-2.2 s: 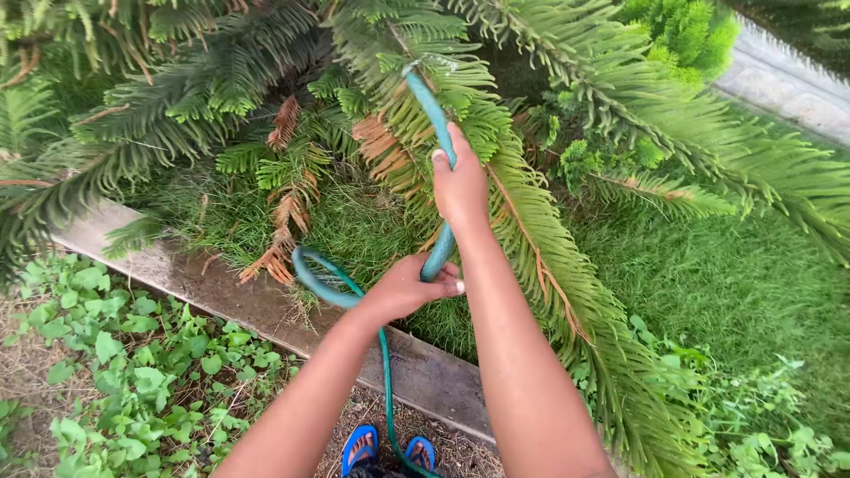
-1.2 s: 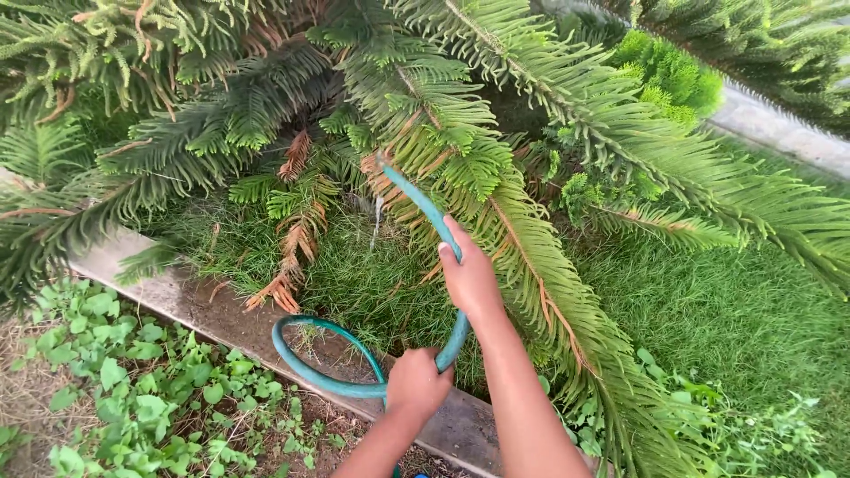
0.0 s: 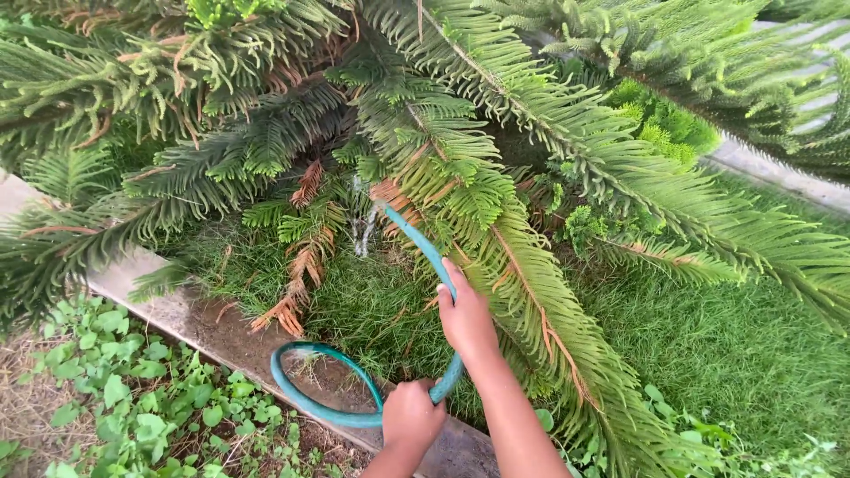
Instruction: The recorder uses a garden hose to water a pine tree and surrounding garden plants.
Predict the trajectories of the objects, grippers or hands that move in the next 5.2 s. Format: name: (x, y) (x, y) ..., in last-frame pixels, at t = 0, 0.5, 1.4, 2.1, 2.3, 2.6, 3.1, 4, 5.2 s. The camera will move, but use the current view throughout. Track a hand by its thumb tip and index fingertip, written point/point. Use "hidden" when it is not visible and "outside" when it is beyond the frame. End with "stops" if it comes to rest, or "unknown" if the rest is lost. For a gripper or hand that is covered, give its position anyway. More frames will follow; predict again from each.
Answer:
teal garden hose: (445, 382) (443, 383) (445, 381) (427, 232) (423, 222) (420, 217) (414, 214) (428, 206) (444, 387)
left hand: (437, 399)/(437, 387) (437, 400)/(436, 389) (441, 385)/(438, 383) (423, 256)/(420, 255) (422, 243)/(418, 244) (417, 238)/(411, 239) (414, 234)/(406, 236) (427, 224)/(420, 228) (436, 392)/(434, 392)
right hand: (442, 289)/(448, 260) (442, 292)/(449, 261) (445, 289)/(453, 260) (419, 129)/(427, 104) (416, 120)/(419, 95) (414, 110)/(420, 83) (404, 115)/(410, 87) (412, 99)/(415, 72) (444, 297)/(445, 274)

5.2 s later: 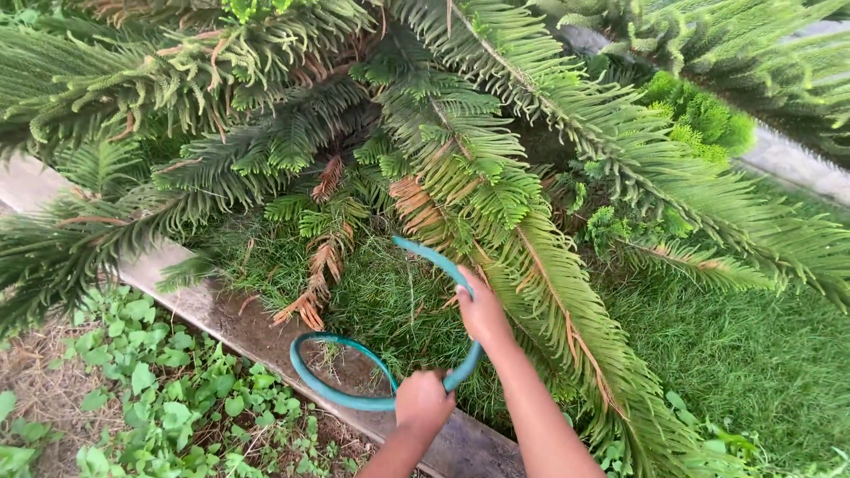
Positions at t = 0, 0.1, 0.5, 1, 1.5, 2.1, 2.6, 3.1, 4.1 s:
teal garden hose: (457, 377) (468, 395) (485, 456) (485, 464) (478, 471) outside (469, 441) (481, 446) (446, 431)
left hand: (449, 382)/(446, 382) (456, 398)/(450, 401) (462, 465)/(461, 459) (461, 477)/(459, 470) outside/(446, 477) outside (445, 460)/(437, 455) (459, 465)/(455, 455) (431, 432)/(423, 442)
right hand: (459, 288)/(460, 265) (479, 309)/(481, 286) (530, 379)/(537, 363) (525, 390)/(529, 377) (522, 403)/(528, 392) (541, 429)/(546, 419) (499, 368)/(504, 350) (516, 365)/(521, 344) (464, 323)/(468, 290)

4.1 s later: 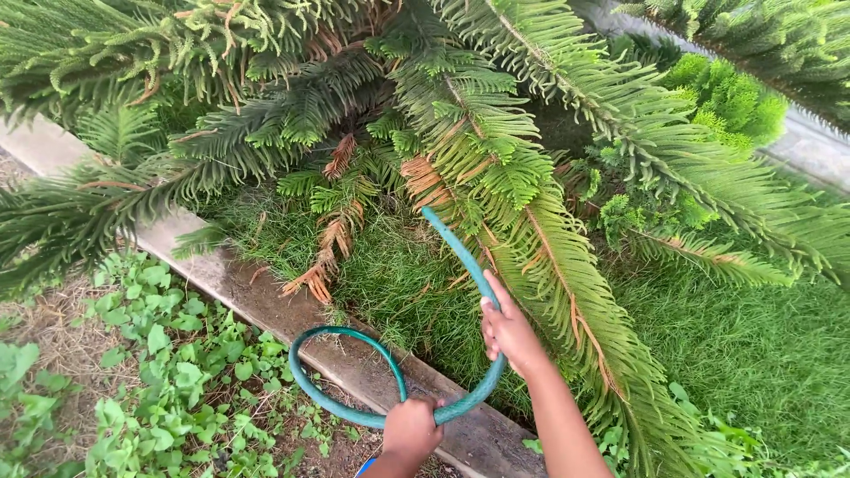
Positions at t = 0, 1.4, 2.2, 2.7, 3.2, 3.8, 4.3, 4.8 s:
teal garden hose: (458, 408) (447, 392) (441, 391) (442, 390) (439, 388) (446, 387) (446, 407) (445, 411)
left hand: (443, 409)/(434, 418) (434, 396)/(432, 392) (428, 391)/(424, 395) (428, 397)/(424, 396) (425, 395)/(423, 389) (430, 392)/(425, 396) (426, 418)/(429, 403) (427, 418)/(426, 402)
right hand: (483, 304)/(489, 274) (472, 289)/(481, 265) (463, 287)/(470, 264) (465, 289)/(471, 265) (463, 285)/(469, 260) (480, 287)/(486, 266) (488, 315)/(502, 287) (487, 319)/(506, 291)

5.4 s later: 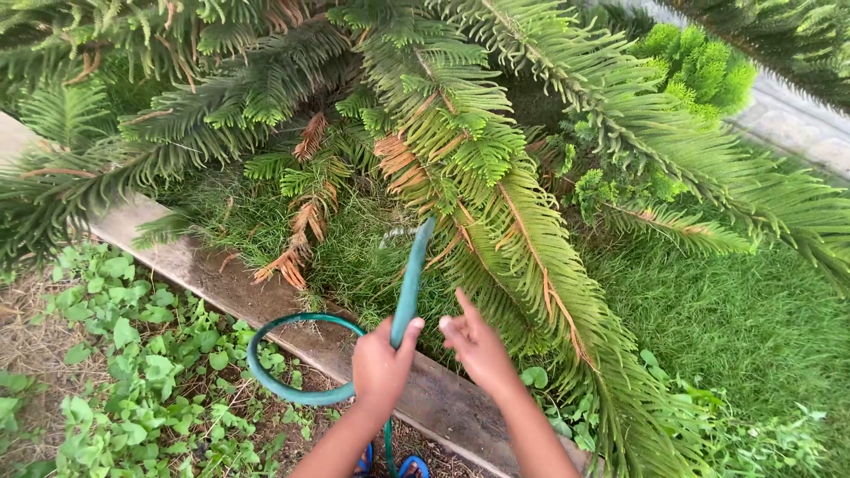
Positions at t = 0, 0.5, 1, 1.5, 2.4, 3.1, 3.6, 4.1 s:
teal garden hose: (400, 325) (334, 283) (354, 312) (472, 373) (453, 396) (446, 395) (447, 387) (421, 362)
left hand: (422, 321)/(404, 344) (348, 272)/(356, 305) (371, 306)/(381, 330) (485, 391)/(467, 395) (438, 412)/(440, 398) (433, 400)/(428, 400) (432, 389)/(427, 395) (402, 349)/(394, 354)
right hand: (440, 325)/(459, 289) (359, 403)/(377, 336) (399, 326)/(399, 283) (447, 260)/(457, 231) (463, 281)/(463, 259) (459, 276)/(460, 253) (454, 273)/(455, 251) (458, 225)/(458, 214)

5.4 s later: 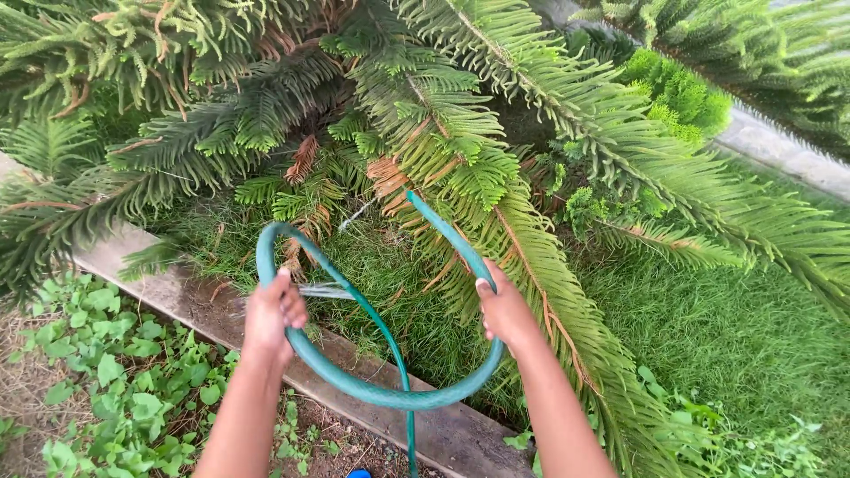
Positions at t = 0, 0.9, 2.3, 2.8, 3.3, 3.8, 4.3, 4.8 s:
teal garden hose: (398, 400) (390, 416) (388, 422) (394, 431) (389, 439) (378, 435) (352, 418) (363, 425)
left hand: (286, 269)/(282, 288) (309, 310)/(307, 321) (309, 329)/(305, 341) (320, 329)/(315, 343) (314, 336)/(311, 349) (302, 344)/(297, 356) (281, 337)/(277, 348) (287, 338)/(281, 354)
right hand: (477, 282)/(485, 257) (466, 291)/(470, 264) (462, 274)/(466, 250) (475, 292)/(478, 267) (466, 290)/(469, 266) (444, 281)/(446, 256) (408, 249)/(411, 221) (419, 260)/(419, 230)

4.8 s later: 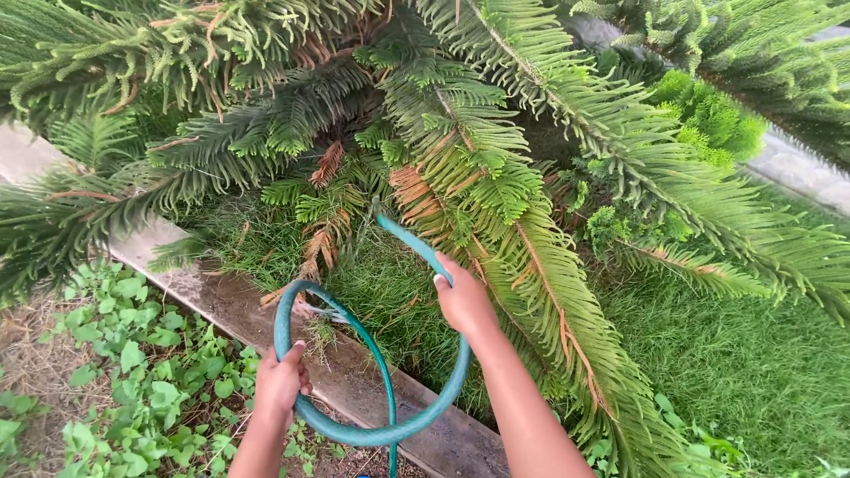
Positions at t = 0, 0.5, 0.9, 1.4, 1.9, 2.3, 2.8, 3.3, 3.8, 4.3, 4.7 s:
teal garden hose: (372, 437) (410, 462) (382, 465) (409, 455) (363, 415) (334, 396) (331, 399) (367, 426) (442, 465) outside outside
left hand: (303, 343)/(296, 358) (346, 351)/(339, 361) (374, 360)/(368, 369) (342, 346)/(339, 360) (298, 333)/(293, 346) (271, 331)/(267, 342) (265, 334)/(263, 346) (289, 342)/(287, 351) (347, 355)/(342, 363) (370, 366)/(364, 373) (367, 367)/(361, 376)
right hand: (439, 274)/(441, 245) (500, 330)/(504, 308) (529, 377)/(536, 356) (488, 311)/(493, 289) (424, 242)/(425, 217) (377, 206)/(380, 175) (372, 209)/(374, 179) (428, 259)/(429, 233) (504, 324)/(506, 302) (525, 363)/(530, 337) (525, 369)/(531, 344)

